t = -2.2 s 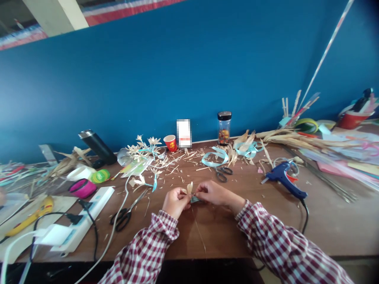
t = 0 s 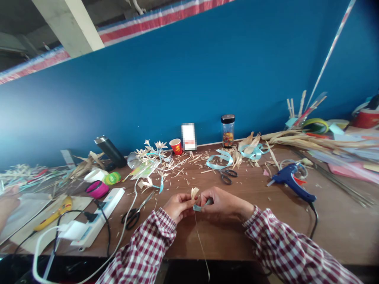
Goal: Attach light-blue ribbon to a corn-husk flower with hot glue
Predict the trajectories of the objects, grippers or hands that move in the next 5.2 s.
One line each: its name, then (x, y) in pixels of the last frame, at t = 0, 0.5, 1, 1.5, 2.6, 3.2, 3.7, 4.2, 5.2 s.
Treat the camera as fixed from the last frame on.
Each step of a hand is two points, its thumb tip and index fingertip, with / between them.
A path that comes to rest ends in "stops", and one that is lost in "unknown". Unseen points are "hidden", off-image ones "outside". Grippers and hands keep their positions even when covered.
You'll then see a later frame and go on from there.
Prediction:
corn-husk flower on wire stem: (194, 194) (195, 195) (196, 196) (195, 192) (192, 185) (195, 187) (193, 188) stops
light-blue ribbon strip: (198, 208) (199, 210) (199, 209) (202, 204) (199, 196) stops
left hand: (198, 200)/(197, 199) (199, 201)/(195, 200) (198, 203)/(194, 202) (197, 198)/(192, 199) (197, 190)/(192, 192) (199, 193)/(196, 194) (196, 200)/(193, 198) (197, 199)/(195, 200) (197, 198)/(191, 200)
right hand: (203, 210)/(205, 212) (204, 211)/(203, 214) (204, 212)/(203, 214) (199, 211)/(199, 204) (198, 199)/(199, 201) (200, 198)/(200, 201) (200, 197)/(201, 201) (199, 197)/(200, 201) (198, 198)/(195, 201)

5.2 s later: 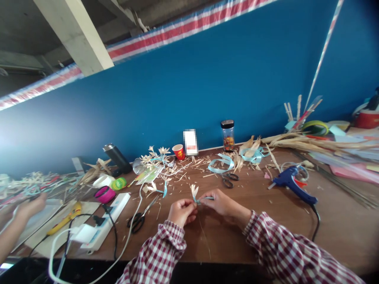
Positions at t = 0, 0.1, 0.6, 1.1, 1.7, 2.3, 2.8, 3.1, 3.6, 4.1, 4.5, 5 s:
corn-husk flower on wire stem: (194, 192) (194, 193) (195, 193) (198, 193) (198, 193) (183, 190) (190, 189) stops
light-blue ribbon strip: (203, 200) (203, 200) (203, 201) (205, 199) (205, 199) (194, 191) (201, 189) (202, 188) (204, 192) (204, 191) (203, 189) (201, 187)
left hand: (199, 201)/(194, 203) (199, 202)/(194, 202) (196, 201)/(197, 200) (200, 201)/(199, 200) (203, 204)/(200, 202) (188, 199)/(186, 197) (197, 197)/(195, 198) stops
right hand: (200, 201)/(198, 205) (201, 201)/(199, 205) (201, 201)/(200, 205) (201, 205)/(201, 204) (203, 205)/(202, 204) (210, 182)/(210, 181) (195, 203)/(198, 207) (196, 200)/(198, 206) (198, 193)/(203, 201) (198, 192)/(201, 200) (195, 198)/(198, 199) (199, 195)/(198, 195)

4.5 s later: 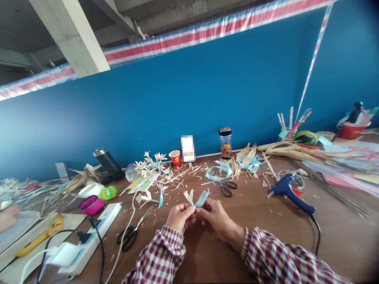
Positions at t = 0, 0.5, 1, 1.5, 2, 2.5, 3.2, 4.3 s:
right hand: (195, 209)/(197, 210) (199, 206)/(198, 206) (201, 203)/(199, 208) (200, 205)/(199, 207) (198, 205)/(199, 207) (199, 204)/(199, 207) (201, 202)/(201, 207) (203, 203)/(205, 206)

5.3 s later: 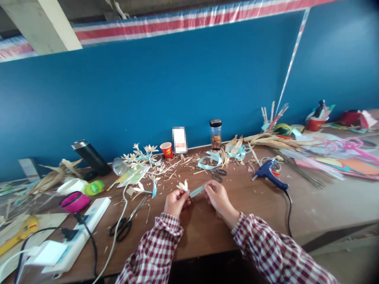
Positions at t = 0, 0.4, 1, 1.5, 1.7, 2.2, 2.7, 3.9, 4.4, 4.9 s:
light-blue ribbon strip: (197, 191) (197, 190) (198, 192) (200, 193) (199, 194) (199, 193) (196, 196) stops
blue hot glue gun: (268, 172) (268, 172) (278, 164) (265, 166) (267, 162) (272, 156) (216, 189) (206, 192) stops
coil of silver wire: (273, 165) (273, 165) (261, 167) (251, 170) (245, 165) (265, 176) stops
right hand: (206, 184)/(205, 186) (250, 192)/(249, 194) (283, 174)/(284, 163) (269, 173)/(272, 177) (272, 168)/(271, 170) (278, 159)/(279, 166) (223, 190)/(228, 203) (212, 195)/(214, 201) (214, 192)/(220, 203) (211, 192)/(218, 202)

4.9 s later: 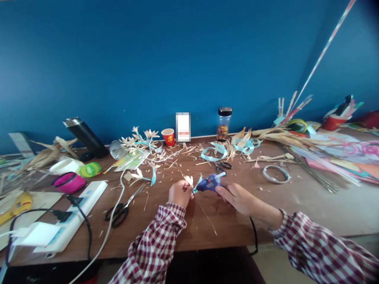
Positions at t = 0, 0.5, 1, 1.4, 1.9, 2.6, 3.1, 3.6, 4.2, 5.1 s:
light-blue ribbon strip: (195, 189) (197, 189) (197, 188) (197, 188) (197, 189) (196, 190) (198, 189) (198, 189) (201, 186) (199, 182)
blue hot glue gun: (211, 184) (213, 182) (214, 183) (214, 183) (214, 181) (213, 184) (214, 183) (215, 181) (256, 177) (283, 176)
right hand: (216, 187)/(222, 198) (218, 185)/(223, 194) (220, 186)/(225, 197) (220, 186)/(225, 198) (220, 183)/(224, 194) (220, 186)/(223, 194) (220, 185)/(225, 195) (221, 184)/(224, 194) (264, 186)/(262, 180) (225, 191)/(221, 190)

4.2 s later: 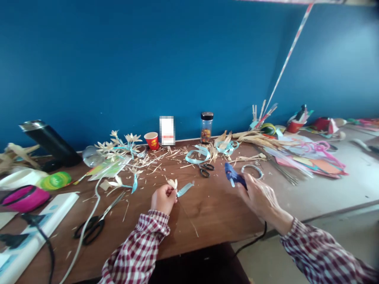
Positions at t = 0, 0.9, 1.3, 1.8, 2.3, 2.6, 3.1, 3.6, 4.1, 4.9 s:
blue hot glue gun: (235, 177) (257, 174) stops
right hand: (241, 184)/(240, 179) (206, 192)/(203, 191) (182, 183)/(179, 187) (184, 183)/(180, 187) (185, 183)/(180, 189) (185, 184)/(181, 189) (187, 185)/(186, 193) (187, 186)/(189, 194) (187, 187)/(188, 194) (185, 189)/(186, 197)

